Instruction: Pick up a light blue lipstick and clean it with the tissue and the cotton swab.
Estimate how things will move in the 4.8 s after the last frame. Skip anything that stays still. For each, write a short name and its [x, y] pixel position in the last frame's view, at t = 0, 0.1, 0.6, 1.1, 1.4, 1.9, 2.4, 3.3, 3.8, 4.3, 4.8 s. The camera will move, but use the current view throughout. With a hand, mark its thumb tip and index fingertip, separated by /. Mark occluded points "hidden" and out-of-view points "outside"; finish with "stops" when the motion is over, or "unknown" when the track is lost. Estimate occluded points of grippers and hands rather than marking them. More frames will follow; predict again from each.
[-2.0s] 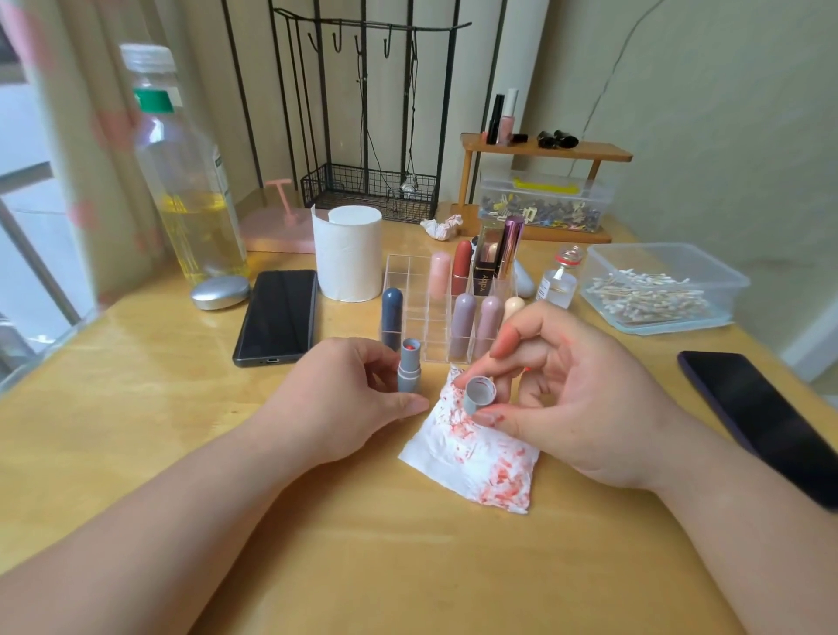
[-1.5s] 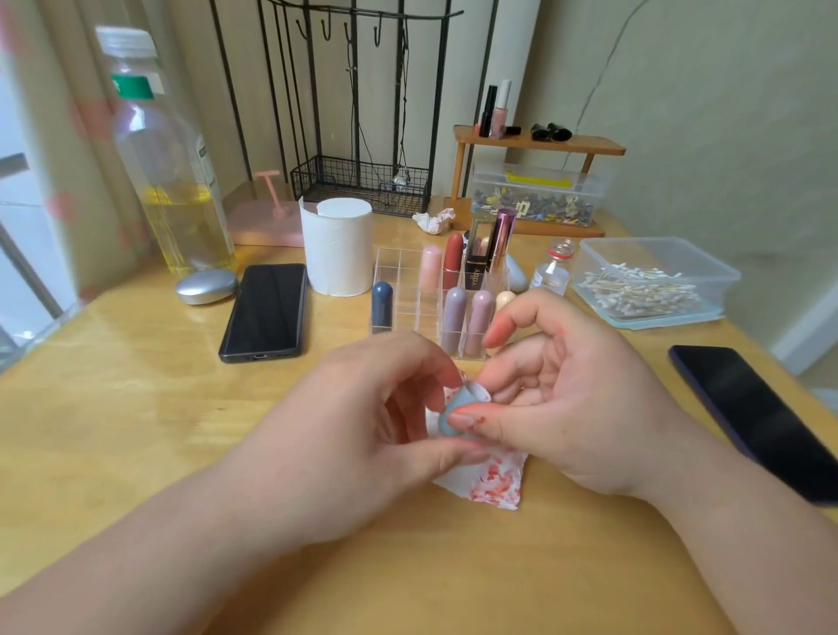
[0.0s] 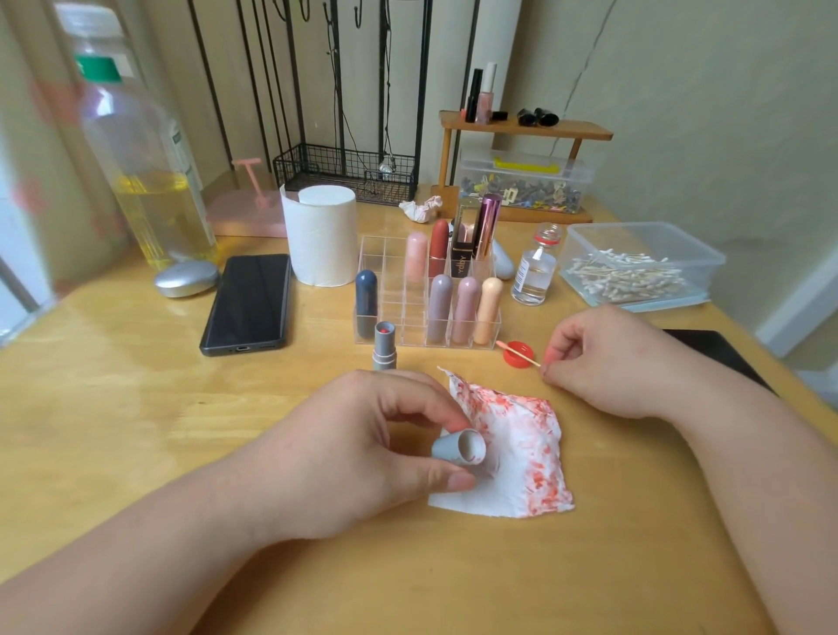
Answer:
light blue lipstick cap: [460, 448] [458, 434] [395, 329] [431, 357] [416, 345] [425, 383] [444, 380] [419, 368] [414, 375] [439, 366] [437, 370]
red-stained white tissue: [511, 452] [502, 455] [487, 372] [590, 245] [519, 304] [501, 325] [511, 328] [502, 321] [509, 333] [513, 315] [503, 318]
left hand: [469, 480]/[473, 445] [471, 466]/[474, 432] [431, 373]/[439, 332] [447, 392]/[447, 368] [443, 361]/[445, 375] [435, 370]/[471, 414] [445, 364]/[437, 423] [444, 334]/[413, 416] [425, 330]/[402, 404] [461, 389]/[419, 394] [441, 330]/[405, 402]
right hand: [538, 366]/[547, 373] [537, 371]/[546, 375] [502, 326]/[435, 341] [530, 283]/[544, 241] [468, 339]/[473, 303] [462, 406]/[448, 340] [461, 401]/[459, 352] [461, 381]/[435, 326] [463, 381]/[453, 355] [484, 356]/[437, 314] [470, 368]/[440, 320]

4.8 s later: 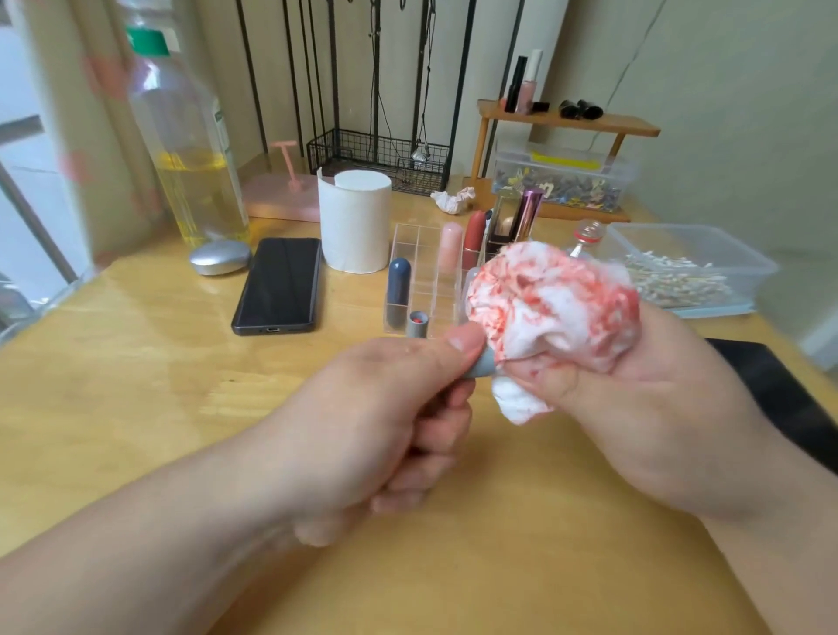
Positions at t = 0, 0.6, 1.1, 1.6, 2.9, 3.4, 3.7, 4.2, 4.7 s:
light blue lipstick cap: [481, 364] [464, 366] [468, 357] [451, 361] [494, 353] [469, 389] [482, 403] [499, 357] [498, 381]
red-stained white tissue: [550, 314] [569, 313] [543, 305] [488, 309] [577, 281] [570, 291] [568, 309] [549, 427] [549, 427]
cotton swab with stained tip: [567, 359] [567, 359] [567, 359] [567, 359] [567, 359] [567, 359] [567, 359] [567, 359] [585, 342]
left hand: [486, 323]/[444, 394] [467, 319]/[475, 403] [496, 369]/[468, 395] [479, 348]/[451, 407] [521, 397]/[516, 359] [492, 453]/[468, 371] [498, 478]/[488, 396] [497, 379]/[513, 381] [517, 408]/[524, 393]
right hand: [514, 365]/[482, 313] [528, 358]/[503, 314] [530, 340]/[497, 281] [509, 319]/[503, 248] [574, 306]/[584, 300] [552, 316]/[537, 286] [562, 333]/[532, 315] [595, 359]/[624, 357] [589, 360]/[602, 366]

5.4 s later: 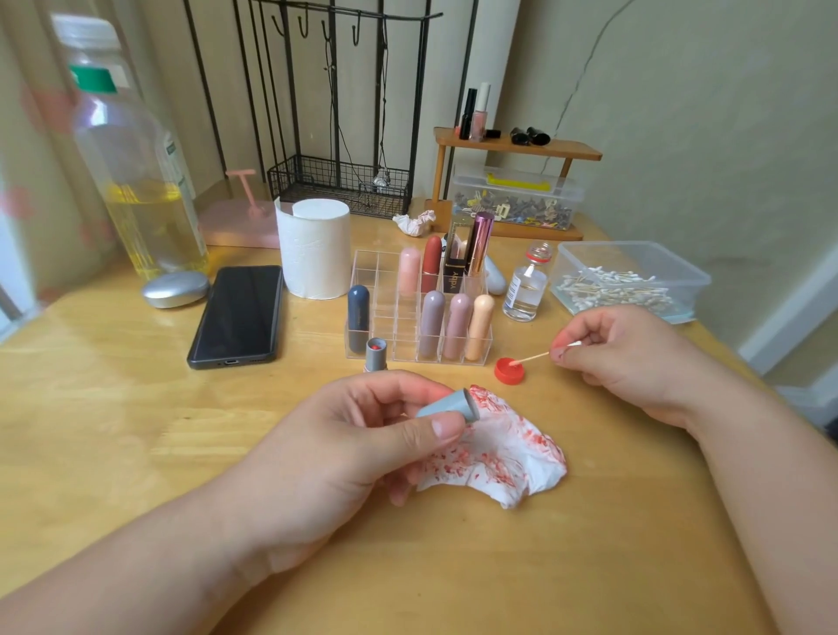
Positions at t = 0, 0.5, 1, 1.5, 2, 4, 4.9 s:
light blue lipstick cap: [448, 408] [444, 414] [441, 405] [426, 386] [427, 389] [439, 402] [452, 412]
cotton swab with stained tip: [545, 354] [538, 360] [547, 350] [520, 369] [505, 386] [502, 389] [504, 422]
left hand: [464, 436]/[472, 421] [462, 443]/[468, 423] [456, 440]/[472, 405] [437, 402]/[455, 395] [441, 400]/[446, 412] [439, 392]/[462, 419] [444, 410]/[449, 436]
right hand: [549, 355]/[549, 356] [535, 348]/[556, 367] [552, 341]/[562, 357] [536, 360]/[534, 370] [514, 391]/[507, 383] [167, 569]/[176, 575] [518, 427]/[524, 441]

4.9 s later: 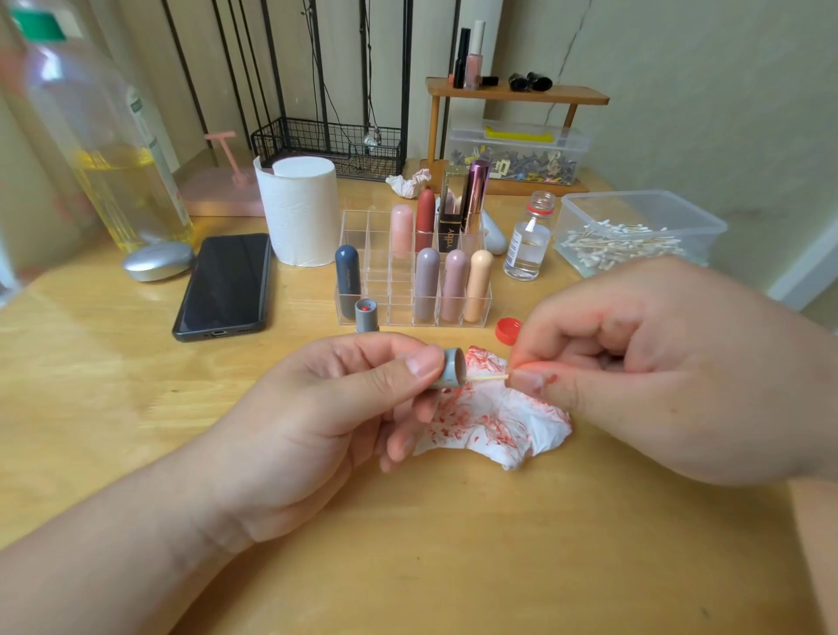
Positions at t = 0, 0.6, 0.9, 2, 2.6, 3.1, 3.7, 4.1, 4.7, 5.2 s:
light blue lipstick cap: [445, 369] [429, 354] [426, 348] [430, 363] [452, 384] [435, 369] [442, 385] [438, 373] [446, 371] [428, 360]
red-stained white tissue: [495, 416] [495, 416] [495, 416] [495, 416] [495, 416] [495, 416] [516, 412] [488, 347] [408, 331] [415, 306]
cotton swab with stained tip: [501, 377] [489, 371] [496, 330] [510, 352] [558, 330] [539, 345] hidden hidden hidden hidden
left hand: [436, 366]/[443, 396] [437, 363]/[444, 379] [433, 354]/[434, 384] [438, 379]/[454, 369] [457, 426]/[451, 369] [449, 403]/[449, 372] [462, 425]/[451, 394] [466, 405]/[450, 381] [442, 382]/[466, 397] [426, 332]/[471, 417]
right hand: [517, 381]/[524, 397] [489, 364]/[500, 382] [513, 336]/[512, 352] [533, 347]/[532, 374] [555, 333]/[561, 337] [531, 356]/[551, 360] [495, 399]/[523, 390] [488, 357]/[465, 344] [478, 355]/[469, 308] [475, 366]/[507, 325]

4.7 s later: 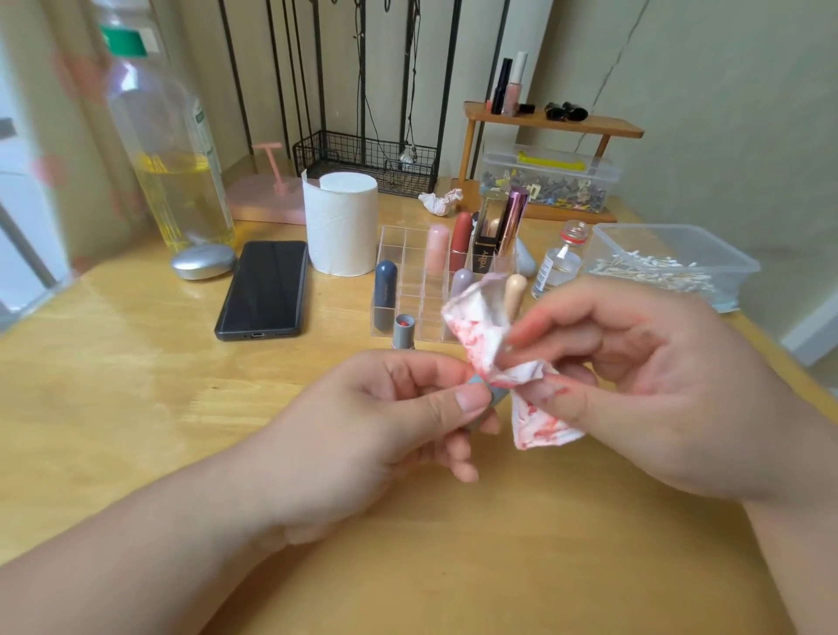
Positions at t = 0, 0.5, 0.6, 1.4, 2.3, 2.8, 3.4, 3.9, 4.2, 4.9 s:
light blue lipstick cap: [487, 391] [477, 381] [474, 379] [459, 383] [467, 375] [465, 379] [471, 386] [469, 401] [461, 352] [336, 351]
red-stained white tissue: [504, 363] [526, 344] [523, 349] [527, 372] [527, 384] [520, 368] [516, 377] [518, 395] [571, 319] [539, 352]
left hand: [483, 402]/[505, 418] [474, 353]/[512, 439] [468, 353]/[488, 426] [471, 342]/[452, 413] [487, 382]/[448, 420] [469, 337]/[484, 429] [476, 340]/[465, 428] [504, 394]/[468, 423] [483, 369]/[491, 371] [357, 357]/[355, 346]
right hand: [522, 380]/[519, 334] [521, 391]/[558, 354] [507, 400]/[560, 356] [509, 392]/[522, 380] [508, 387]/[542, 364] [513, 373]/[551, 368] [510, 376]/[544, 357] [522, 414]/[543, 371] [570, 336]/[519, 296] [556, 348]/[490, 323]

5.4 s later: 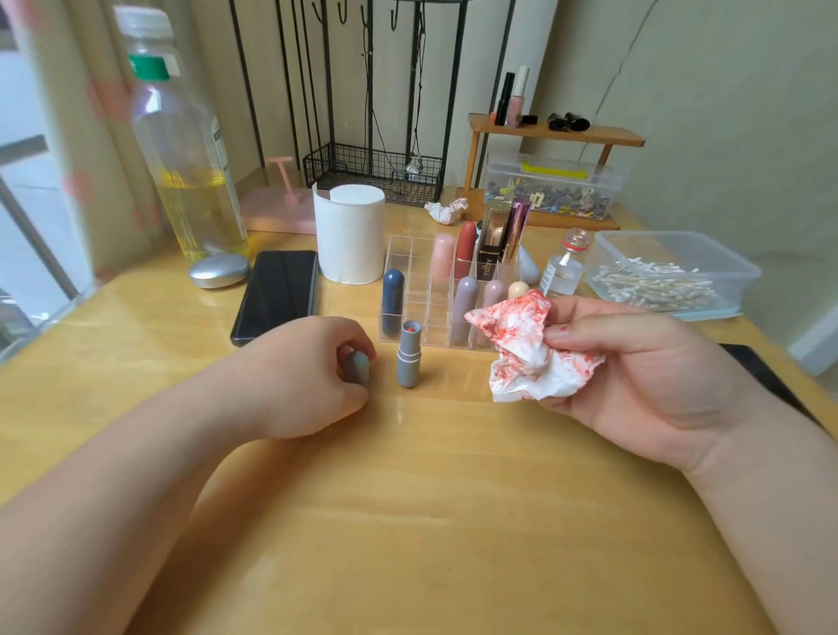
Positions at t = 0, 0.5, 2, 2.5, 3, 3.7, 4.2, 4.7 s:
light blue lipstick tube: [409, 355] [410, 351] [516, 356] [507, 342] [511, 337] [515, 365] [484, 318] [517, 370]
red-stained white tissue: [530, 348] [534, 343] [499, 319] [488, 309] [478, 299] [494, 319] [542, 332] [504, 333]
left hand: [368, 380]/[377, 353] [435, 367]/[406, 349] [496, 369]/[531, 403] [496, 356]/[522, 387] [491, 360]/[521, 398] [502, 367]/[549, 429] [472, 326]/[515, 380] [503, 370]/[530, 442]

